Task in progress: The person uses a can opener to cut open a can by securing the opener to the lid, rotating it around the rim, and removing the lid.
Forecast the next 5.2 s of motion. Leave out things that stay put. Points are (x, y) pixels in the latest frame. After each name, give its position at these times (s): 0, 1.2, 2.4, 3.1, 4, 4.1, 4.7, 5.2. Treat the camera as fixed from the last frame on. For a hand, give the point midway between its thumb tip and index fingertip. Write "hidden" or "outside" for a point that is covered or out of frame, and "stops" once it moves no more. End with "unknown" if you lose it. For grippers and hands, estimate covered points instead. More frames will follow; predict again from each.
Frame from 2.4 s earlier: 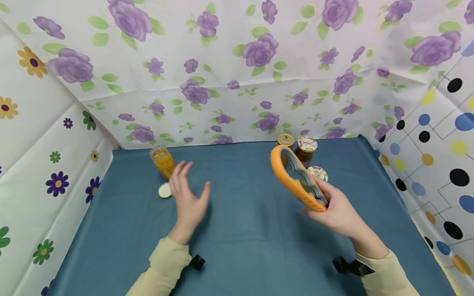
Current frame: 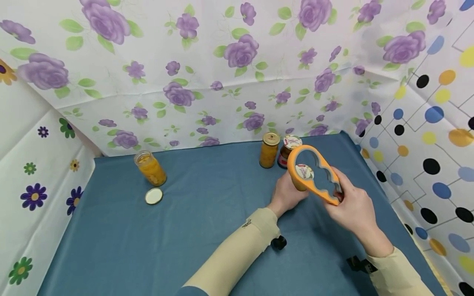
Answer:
orange jar opener: (314, 174) (276, 182) (227, 185) (232, 189) (228, 185) (229, 185) (229, 184) (231, 189)
short glass jar of yellow fruit: (301, 181) (244, 186) (233, 199) stops
white fruit-patterned jar lid: (304, 172) (242, 179) (233, 188) (237, 192) (234, 187) (233, 187) (232, 186) (235, 190)
left hand: (301, 179) (251, 180) (235, 195) (239, 195) (238, 194) (237, 194) (237, 190) (240, 196)
right hand: (320, 181) (287, 187) (241, 184) (244, 186) (240, 186) (239, 189) (237, 192) (240, 195)

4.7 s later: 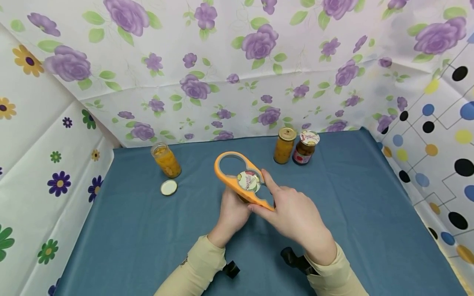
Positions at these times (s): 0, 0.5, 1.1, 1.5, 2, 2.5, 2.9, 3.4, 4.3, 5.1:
orange jar opener: (244, 179) (246, 184) (248, 193) (249, 194) (251, 192) stops
short glass jar of yellow fruit: (247, 193) (249, 197) (251, 204) (252, 205) (252, 203) (251, 200) (247, 196) (238, 185) (204, 158) (202, 155)
white fruit-patterned jar lid: (248, 182) (251, 186) (253, 194) (254, 194) (256, 193) stops
left hand: (251, 185) (255, 192) (258, 197) (258, 199) (256, 197) (255, 200) (251, 197) (245, 188) (208, 159) (205, 156)
right hand: (252, 187) (255, 190) (259, 198) (261, 198) (262, 197) stops

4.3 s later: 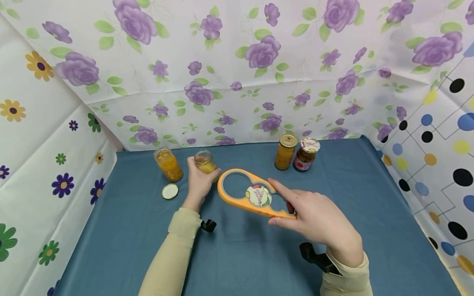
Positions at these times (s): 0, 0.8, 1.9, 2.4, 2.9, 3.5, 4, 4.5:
left hand: (210, 163) (207, 160) (202, 158) (196, 164) (237, 185) (248, 188) stops

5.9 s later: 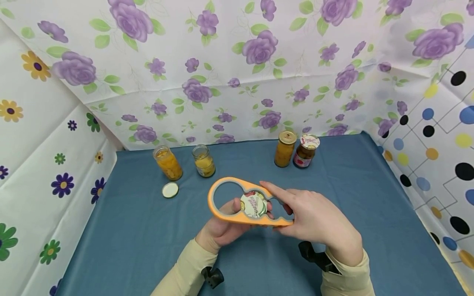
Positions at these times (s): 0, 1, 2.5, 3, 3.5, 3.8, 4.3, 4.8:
orange jar opener: (248, 203) (248, 217) (253, 206) (253, 205) stops
white fruit-patterned jar lid: (253, 205) (245, 216) (222, 193) (213, 185) (211, 186) stops
left hand: (250, 195) (250, 200) (224, 178) (217, 177) (215, 181) (211, 181) stops
right hand: (263, 206) (268, 205) (271, 201) stops

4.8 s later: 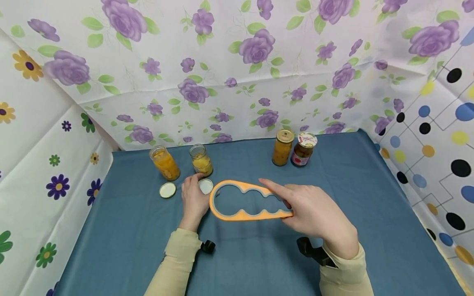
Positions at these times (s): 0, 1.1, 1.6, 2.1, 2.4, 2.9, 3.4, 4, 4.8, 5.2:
orange jar opener: (250, 201) (314, 153) (316, 153) (317, 154) (317, 155) (310, 160) (284, 169) (244, 184) (241, 193) (242, 193)
tall orange jar with gold lid: (282, 148) (282, 148) (282, 145) (282, 146) (282, 148) (275, 157) (252, 179) (240, 199) (242, 203) (242, 202)
left hand: (209, 181) (258, 153) (278, 141) (280, 144) (282, 148) (277, 157) (256, 175) (246, 192) (245, 199) (245, 199)
right hand: (268, 198) (326, 157) (329, 157) (331, 159) (332, 159) (327, 162) (298, 171) (261, 181) (251, 196) (256, 196)

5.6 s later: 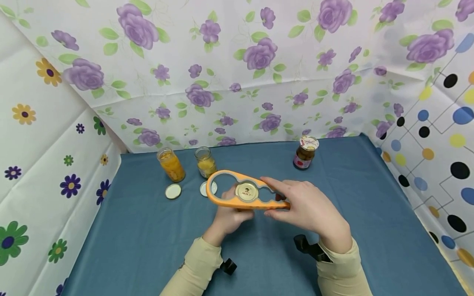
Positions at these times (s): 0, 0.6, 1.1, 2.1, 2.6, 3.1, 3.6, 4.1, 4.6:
tall orange jar with gold lid: (246, 198) (247, 200) (246, 200) (249, 201) (249, 203) stops
left hand: (249, 199) (251, 200) (249, 199) (251, 201) (253, 204) (256, 205) (256, 207) stops

